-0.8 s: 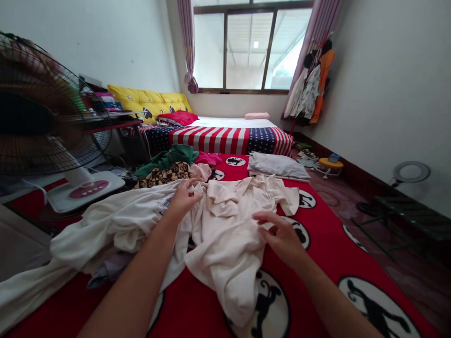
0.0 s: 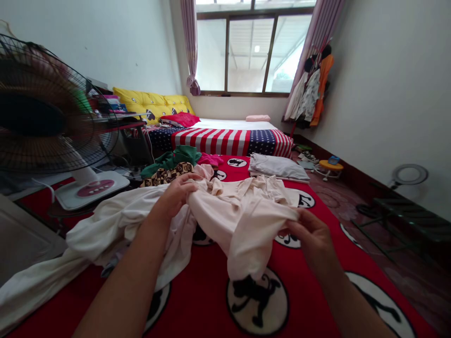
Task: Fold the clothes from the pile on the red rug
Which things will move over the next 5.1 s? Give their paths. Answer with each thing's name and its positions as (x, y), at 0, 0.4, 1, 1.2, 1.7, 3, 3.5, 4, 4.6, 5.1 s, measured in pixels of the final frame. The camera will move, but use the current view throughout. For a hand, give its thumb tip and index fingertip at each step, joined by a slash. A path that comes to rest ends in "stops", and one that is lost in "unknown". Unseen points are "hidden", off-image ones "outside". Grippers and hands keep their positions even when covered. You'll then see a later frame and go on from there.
cream T-shirt: (243, 214) (252, 233) (257, 232) (256, 231) (250, 262) (253, 256) (251, 246) (248, 229) (260, 241) (256, 238)
left hand: (201, 190)/(203, 180) (183, 191)/(188, 186) (205, 286)/(218, 267) (198, 263)/(216, 251) (193, 322)/(205, 294) (211, 206)/(213, 198) (207, 180)/(207, 182) (219, 170)/(212, 156) (217, 235)/(214, 235) (187, 271)/(190, 278)
right hand: (286, 222)/(286, 217) (351, 256)/(342, 253) (310, 290)/(293, 271) (304, 272)/(298, 272) unknown

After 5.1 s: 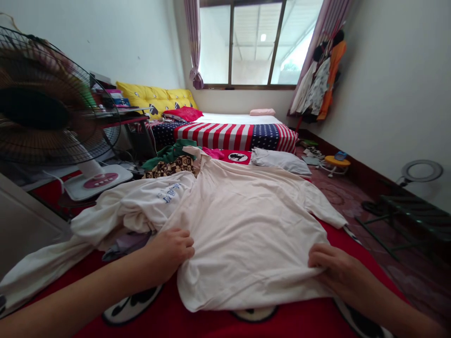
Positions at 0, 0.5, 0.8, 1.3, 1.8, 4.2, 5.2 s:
cream T-shirt: (250, 230) (253, 236) (258, 234) (263, 231) (257, 212) (261, 230) (258, 241)
left hand: (183, 258)/(185, 265) (211, 282)/(219, 270) (257, 213)/(253, 197) unknown
right hand: (314, 269)/(312, 275) (338, 310)/(330, 296) (319, 215)/(316, 207) (330, 201)/(319, 199) (256, 174)/(252, 174) (274, 172)/(280, 167) (292, 218)/(305, 205)

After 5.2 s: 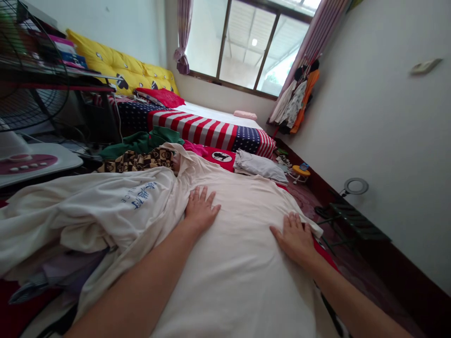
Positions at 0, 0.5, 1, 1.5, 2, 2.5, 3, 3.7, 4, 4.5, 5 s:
cream T-shirt: (240, 249) (241, 243) (230, 232) (230, 234) (236, 231) (228, 229) (233, 237) (229, 238) (229, 241) (229, 237) (225, 234)
left hand: (219, 205)/(214, 192) (219, 205)/(214, 192) (219, 205)/(214, 192) (219, 205)/(214, 193) (244, 195)/(240, 185) (218, 177)/(212, 169) (235, 196)/(231, 187) (222, 197)/(220, 188) (229, 206)/(229, 195) (233, 208)/(235, 196) (200, 182)/(200, 174)
right hand: (272, 225)/(284, 212) (273, 204)/(280, 197) (240, 192)/(243, 183) (241, 197)/(248, 189) (246, 195)/(253, 188) unknown

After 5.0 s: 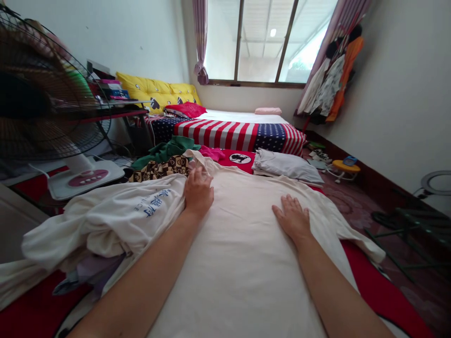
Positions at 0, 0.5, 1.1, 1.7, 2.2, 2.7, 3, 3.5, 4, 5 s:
cream T-shirt: (243, 244) (245, 246) (250, 251) (241, 266) (240, 269) (251, 272) (266, 260) (265, 244) (263, 235) (261, 226)
left hand: (213, 187)/(214, 179) (214, 175)/(211, 158) (250, 219)/(246, 200) (220, 228)/(224, 212) (151, 277)/(148, 279) (195, 278)/(198, 276) (251, 323)/(235, 325) (238, 213)/(236, 199) stops
right hand: (275, 205)/(283, 197) (275, 205)/(281, 197) (267, 200)/(274, 189) (266, 201)/(272, 194) (249, 204)/(254, 206) (263, 173)/(262, 172) (271, 200)/(274, 194) (272, 187)/(279, 185) (280, 184)/(279, 184) (238, 165)/(237, 165)

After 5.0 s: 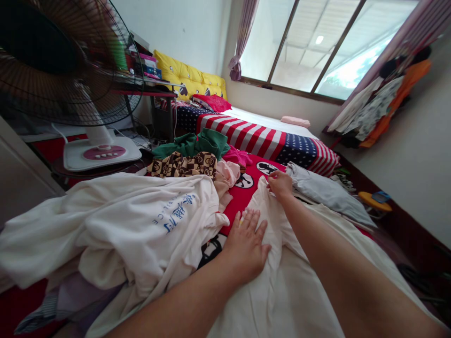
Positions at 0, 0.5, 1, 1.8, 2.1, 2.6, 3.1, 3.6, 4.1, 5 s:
cream T-shirt: (292, 268) (291, 269) (293, 271) (289, 269) (298, 278) (297, 278) (298, 278) (296, 278) (296, 281) (299, 282)
right hand: (269, 179)/(267, 178) (265, 188)/(266, 187) (275, 188)/(277, 188) (259, 178)/(260, 176) (291, 186)/(290, 187) (300, 219)/(303, 221) (302, 213)/(306, 218) (281, 197)/(283, 199) (284, 197)/(282, 194) (322, 219)/(327, 223)

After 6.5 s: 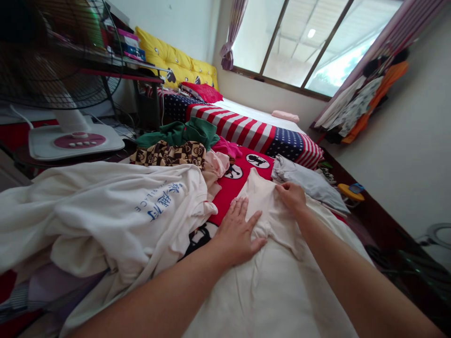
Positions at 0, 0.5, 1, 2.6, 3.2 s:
cream T-shirt: (278, 261) (277, 262) (279, 264) outside (284, 301)
left hand: (267, 241)/(262, 211) (268, 240)/(261, 213) (267, 240)/(261, 214) outside (277, 252)/(276, 229)
right hand: (277, 188)/(277, 192) (250, 180)/(247, 179) (269, 183)/(265, 176) (283, 303)/(280, 266) (316, 307)/(304, 285)

